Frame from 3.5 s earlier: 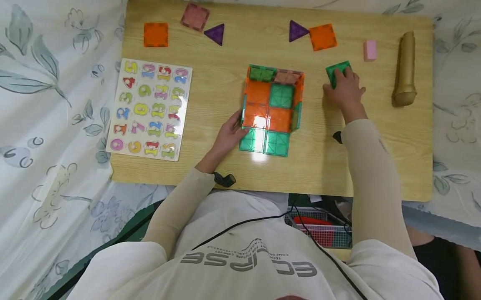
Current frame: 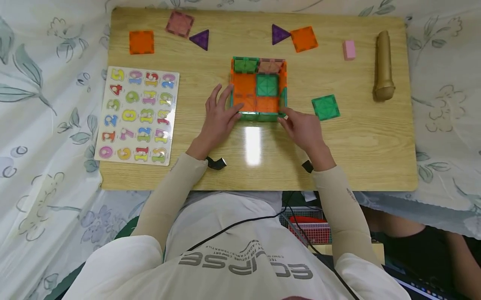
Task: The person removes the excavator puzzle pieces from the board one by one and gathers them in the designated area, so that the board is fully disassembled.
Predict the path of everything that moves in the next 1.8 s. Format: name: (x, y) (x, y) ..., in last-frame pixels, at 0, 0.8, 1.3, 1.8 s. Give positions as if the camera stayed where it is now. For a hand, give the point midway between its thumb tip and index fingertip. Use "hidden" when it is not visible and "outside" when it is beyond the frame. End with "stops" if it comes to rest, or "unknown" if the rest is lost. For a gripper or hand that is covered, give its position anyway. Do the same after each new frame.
green square magnetic tile: (325, 107) (323, 104) (319, 89) (317, 78)
left hand: (244, 110) (245, 112) (214, 73) (183, 30)
right hand: (284, 114) (315, 108) (314, 90) (312, 80)

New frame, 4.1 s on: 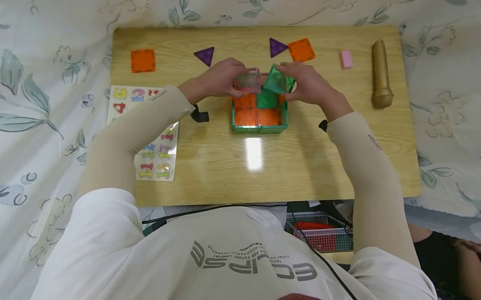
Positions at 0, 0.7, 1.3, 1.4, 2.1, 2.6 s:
left hand: (248, 83) (246, 86) (247, 87) (247, 87) (247, 87) (232, 67)
right hand: (281, 80) (271, 86) (270, 86) (269, 85) (272, 84) (283, 58)

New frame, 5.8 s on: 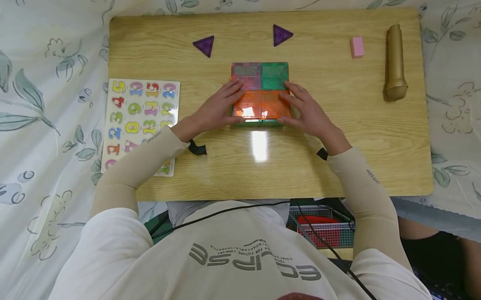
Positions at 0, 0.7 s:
left hand: (246, 104) (214, 45)
right hand: (282, 107) (303, 71)

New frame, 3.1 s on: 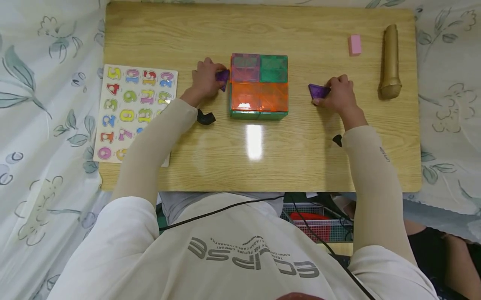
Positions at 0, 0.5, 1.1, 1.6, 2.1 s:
purple triangle magnetic tile: (223, 78) (203, 87) (206, 94) (201, 82) (226, 69)
purple triangle magnetic tile: (318, 92) (314, 90) (287, 71) (278, 77) (277, 77)
left hand: (225, 73) (201, 83) (209, 93) (207, 80) (232, 68)
right hand: (323, 92) (320, 88) (293, 72) (283, 78) (283, 78)

